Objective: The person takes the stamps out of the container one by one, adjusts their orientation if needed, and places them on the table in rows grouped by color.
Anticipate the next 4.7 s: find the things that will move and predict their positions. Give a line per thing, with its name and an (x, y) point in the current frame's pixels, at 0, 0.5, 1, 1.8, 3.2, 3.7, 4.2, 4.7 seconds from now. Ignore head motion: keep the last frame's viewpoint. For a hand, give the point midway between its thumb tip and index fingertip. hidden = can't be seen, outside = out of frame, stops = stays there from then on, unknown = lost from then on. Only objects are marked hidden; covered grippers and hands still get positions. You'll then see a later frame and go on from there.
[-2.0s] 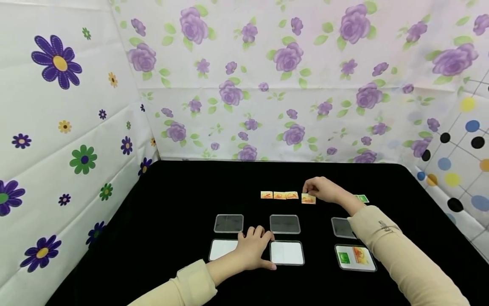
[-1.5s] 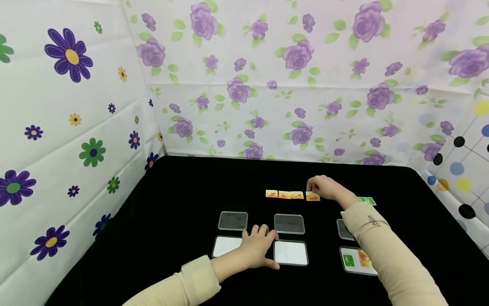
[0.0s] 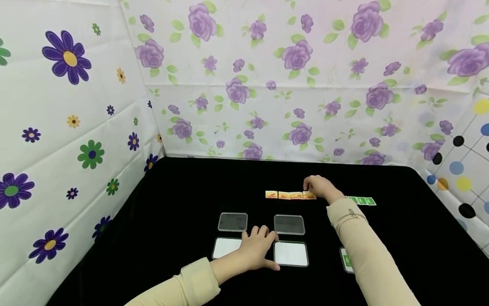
left hand: (275, 251) (275, 252) (275, 252) (275, 252) (278, 252) (293, 249) (320, 253) (335, 249)
right hand: (303, 188) (303, 190) (303, 191) (309, 196) (314, 213) (332, 229) (350, 239) (358, 255)

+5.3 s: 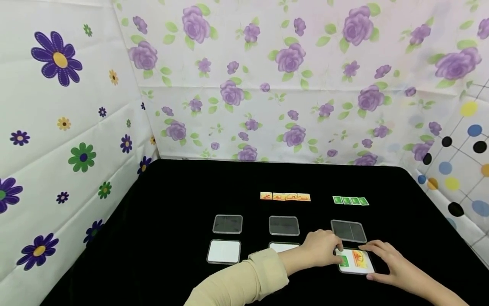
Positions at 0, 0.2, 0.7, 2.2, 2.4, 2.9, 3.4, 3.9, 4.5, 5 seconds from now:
green stamp: (344, 261) (344, 261) (343, 261) (345, 262) (344, 260) (342, 256) (342, 247) (342, 234) (335, 214) (329, 199)
left hand: (337, 254) (340, 254) (338, 256) (334, 256) (335, 253) (336, 245) (339, 240) (337, 229) (331, 208) (324, 194)

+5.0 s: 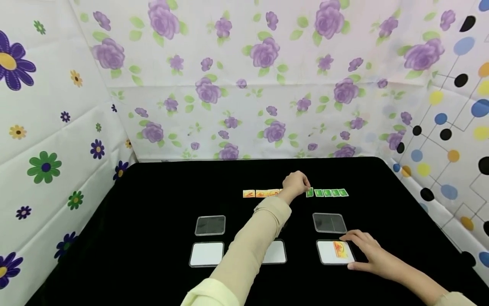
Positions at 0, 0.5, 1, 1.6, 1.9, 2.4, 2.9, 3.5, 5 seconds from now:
left hand: (305, 188) (302, 188) (303, 188) (303, 188) (301, 190) (301, 195) (313, 202) (315, 212) (334, 249)

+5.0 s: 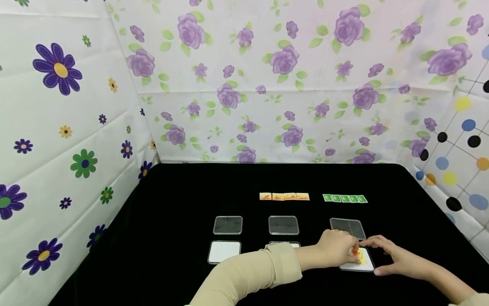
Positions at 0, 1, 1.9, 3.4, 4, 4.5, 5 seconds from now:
orange stamp: (358, 256) (357, 256) (356, 256) (352, 262) (347, 262) (339, 255) (326, 245)
left hand: (353, 255) (352, 253) (350, 251) (344, 252) (340, 254) (333, 247) (318, 236)

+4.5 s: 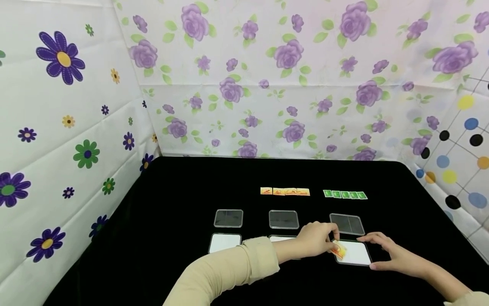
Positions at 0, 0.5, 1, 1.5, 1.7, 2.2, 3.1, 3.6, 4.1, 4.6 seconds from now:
orange stamp: (338, 250) (325, 240) (309, 226) (287, 215) (278, 210) (264, 201) (258, 188) (252, 189) stops
left hand: (332, 242) (318, 232) (303, 220) (282, 209) (272, 206) (260, 196) (253, 183) (248, 184) stops

